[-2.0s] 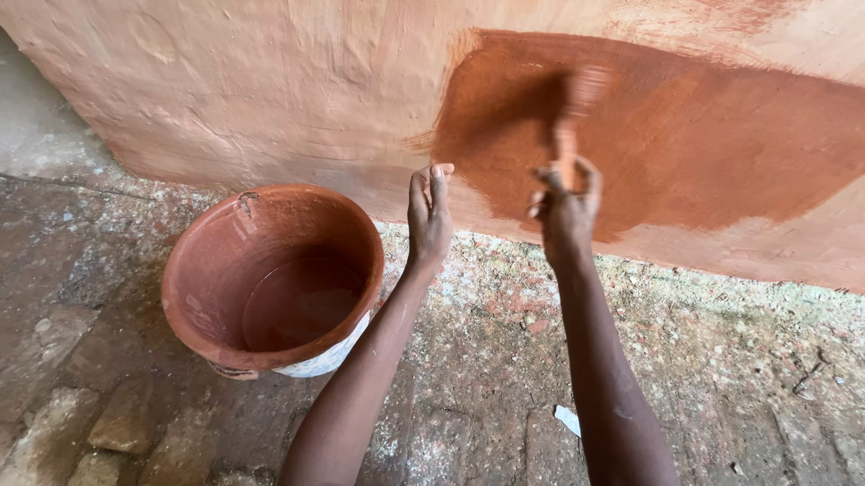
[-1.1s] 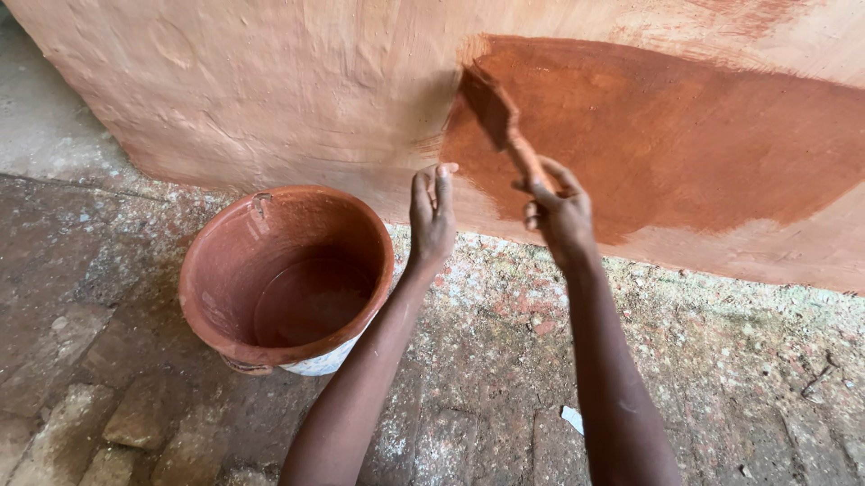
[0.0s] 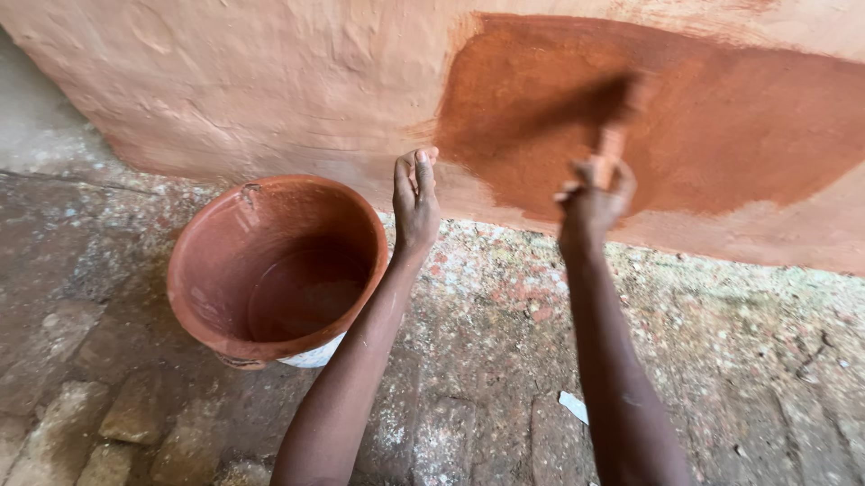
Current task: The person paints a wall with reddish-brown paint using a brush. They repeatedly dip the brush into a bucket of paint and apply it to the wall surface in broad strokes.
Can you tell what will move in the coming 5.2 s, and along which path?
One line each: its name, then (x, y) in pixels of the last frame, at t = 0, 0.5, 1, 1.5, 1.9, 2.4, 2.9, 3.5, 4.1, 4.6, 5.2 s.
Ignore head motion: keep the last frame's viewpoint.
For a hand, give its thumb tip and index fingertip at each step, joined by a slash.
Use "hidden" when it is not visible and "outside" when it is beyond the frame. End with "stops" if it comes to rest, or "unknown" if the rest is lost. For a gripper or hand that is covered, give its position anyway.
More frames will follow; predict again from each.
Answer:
wide paintbrush coated in reddish-brown paint: (618, 124) (641, 157) (555, 144) (561, 218) (511, 196) (432, 155) (366, 251) (355, 272) (376, 231) (498, 223) (449, 223)
left hand: (421, 158)/(433, 155) (452, 172)/(463, 168) (474, 191)/(475, 200) (454, 188)/(460, 186) (426, 168)/(428, 167) (330, 227)/(319, 243) (314, 247)/(310, 256) (335, 266)/(336, 274) (341, 187)/(331, 189) (482, 202)/(480, 230) (455, 247)/(452, 249)
right hand: (577, 165)/(615, 155) (647, 188)/(640, 181) (546, 200)/(548, 177) (553, 231)/(551, 251) (492, 213)/(491, 225) (466, 196)/(465, 184) (387, 227)/(405, 215) (355, 254)/(381, 237) (435, 184)/(436, 196) (570, 195)/(566, 206) (477, 308)/(484, 274)

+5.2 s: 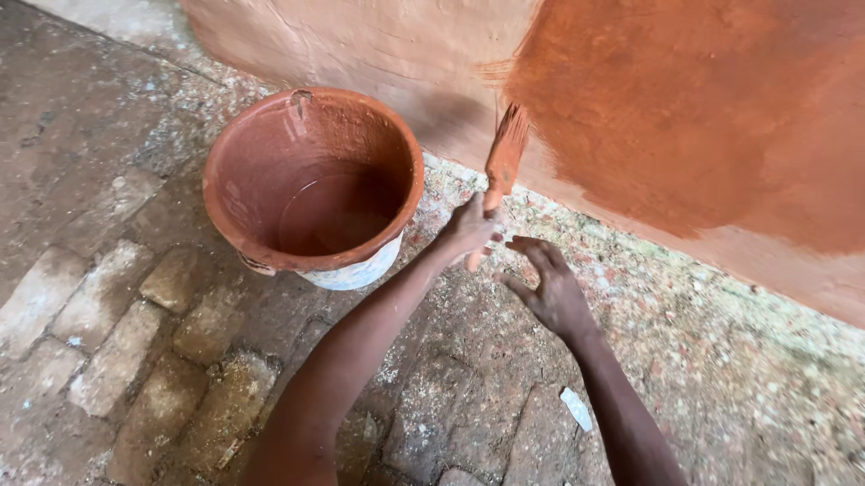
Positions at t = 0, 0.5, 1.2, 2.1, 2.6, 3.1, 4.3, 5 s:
wide paintbrush coated in reddish-brown paint: (499, 182) (480, 151) (482, 201) (595, 264) (605, 272) (643, 277) (633, 274) (526, 224)
left hand: (497, 209)/(494, 210) (477, 191)/(463, 171) (489, 212)/(471, 206) (575, 281)/(573, 253) (566, 293)/(576, 267) (543, 270)/(539, 242) (537, 240)/(524, 215) (499, 218)/(484, 202)
right hand: (499, 277)/(518, 245) (513, 229)/(513, 228) (530, 232)/(530, 237) (578, 253)/(558, 254) (578, 282)/(562, 282) (625, 286)/(613, 274) (630, 280)/(615, 273) (518, 229)/(516, 224)

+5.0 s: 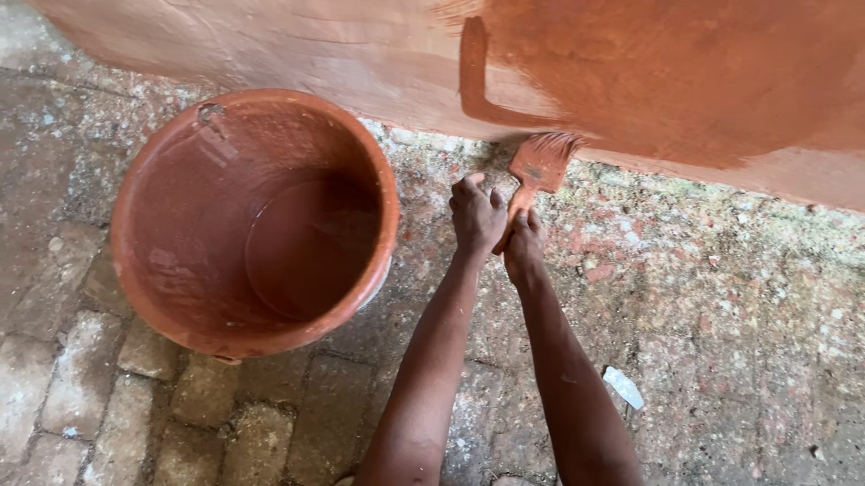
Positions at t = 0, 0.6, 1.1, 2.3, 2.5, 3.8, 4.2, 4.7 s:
wide paintbrush coated in reddish-brown paint: (531, 185) (484, 174) (606, 197) (593, 169) (592, 179) (600, 165) (539, 194) (502, 143)
left hand: (500, 186)/(478, 171) (486, 165)/(464, 157) (513, 157)/(493, 151) (518, 156)/(501, 154) (513, 153)/(497, 150) (517, 153)/(499, 146) (497, 144)/(474, 135) (486, 127)/(460, 114)
right hand: (523, 195)/(520, 186) (487, 206)/(489, 199) (594, 201)/(582, 202) (592, 190)/(600, 186) (580, 190)/(585, 187) (573, 203)/(593, 195) (529, 230)/(545, 213) (499, 204)/(512, 179)

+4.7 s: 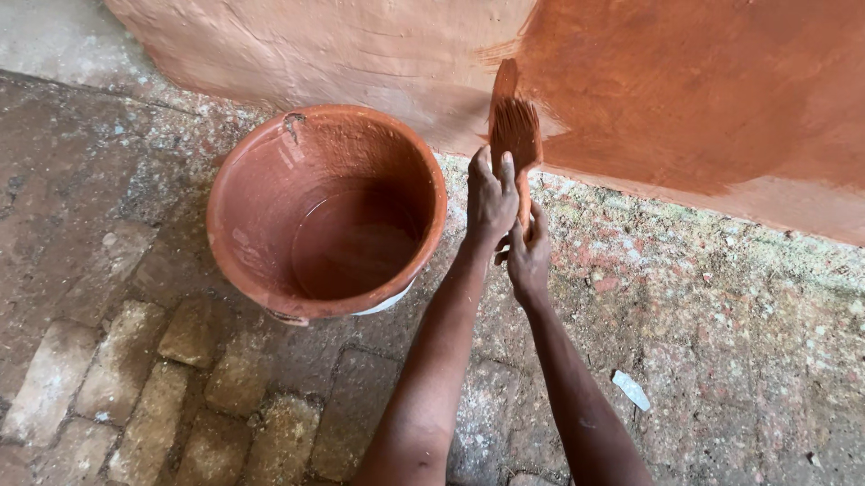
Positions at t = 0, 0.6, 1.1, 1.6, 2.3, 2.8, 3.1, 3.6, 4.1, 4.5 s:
wide paintbrush coated in reddish-brown paint: (520, 166) (545, 185) (568, 196) (535, 145) (516, 135) (516, 162) (522, 157) (499, 137) (594, 188) (732, 83)
left hand: (509, 150)/(484, 140) (501, 160)/(476, 155) (497, 153)/(469, 149) (509, 147)/(476, 140) (503, 137)/(479, 122) (485, 126)/(478, 111) (490, 124)/(487, 108) (503, 128)/(497, 110) (515, 128)/(504, 116) (539, 130)/(524, 119)
right hand: (516, 218)/(527, 199) (531, 212)/(548, 205) (552, 219)/(569, 216) (532, 191)/(546, 176) (517, 190)/(524, 171) (503, 196)/(519, 183) (516, 199)/(530, 189) (500, 202)/(508, 179) (569, 200)/(591, 201) (708, 159)/(734, 141)

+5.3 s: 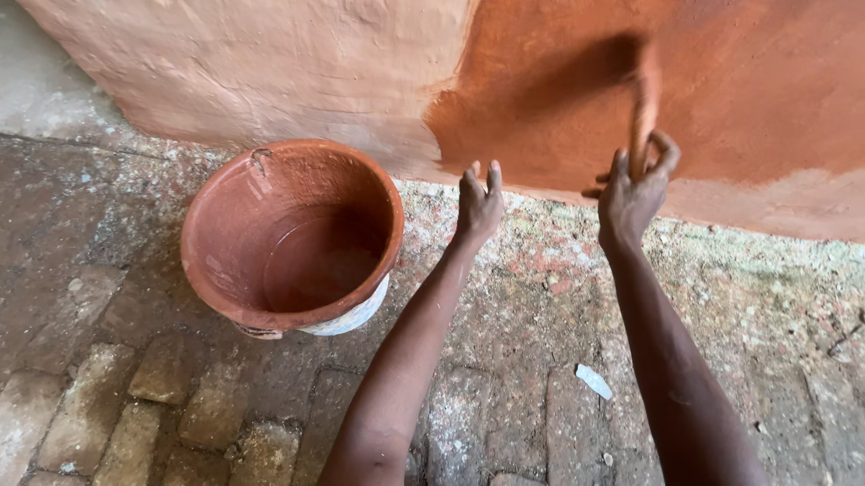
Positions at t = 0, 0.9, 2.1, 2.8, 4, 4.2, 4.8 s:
wide paintbrush coated in reddish-brown paint: (646, 84) (681, 84) (497, 143) (563, 73) (497, 56) (542, 68) (468, 89)
left hand: (495, 161)/(474, 163) (502, 163)/(484, 161) (508, 160)/(519, 169) (441, 118)/(447, 116) (410, 118)/(417, 119) (418, 118)/(422, 117) (499, 126)/(488, 128)
right hand: (620, 152)/(649, 135) (623, 146)/(664, 127) (513, 183)/(520, 162) (528, 138)/(566, 117) (511, 119)/(527, 94) (503, 126)/(535, 109) (489, 170)/(505, 133)

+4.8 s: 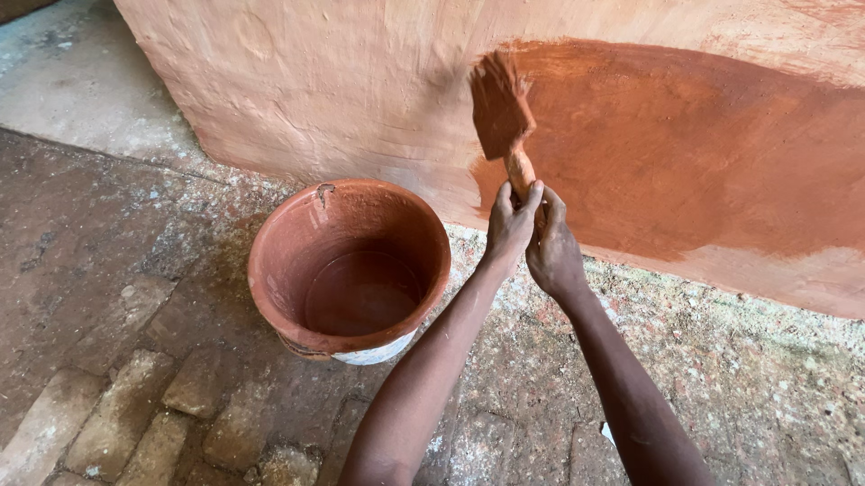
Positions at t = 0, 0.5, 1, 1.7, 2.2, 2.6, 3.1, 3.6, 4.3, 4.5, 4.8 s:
wide paintbrush coated in reddish-brown paint: (512, 146) (490, 176) (500, 131) (484, 168) (487, 170) (501, 137) (477, 176) (514, 111) (489, 144) (509, 84) (483, 177)
left hand: (539, 181)/(526, 182) (492, 202)/(485, 201) (500, 160)/(490, 147) (483, 185)/(487, 183) (477, 195)/(484, 196) (490, 160)/(491, 152) (472, 200)/(481, 199) (500, 153)/(508, 139) (485, 171)/(493, 162) (488, 151)/(500, 131) (477, 209)/(491, 212)
right hand: (526, 220)/(544, 188) (544, 230)/(567, 203) (551, 232)/(571, 209) (557, 237)/(572, 220) (561, 240)/(572, 226) (559, 244)/(569, 232) (559, 246)/(565, 239) (562, 248)/(568, 241) (566, 254)/(570, 251) (565, 256)/(570, 252) (564, 259)/(567, 258)

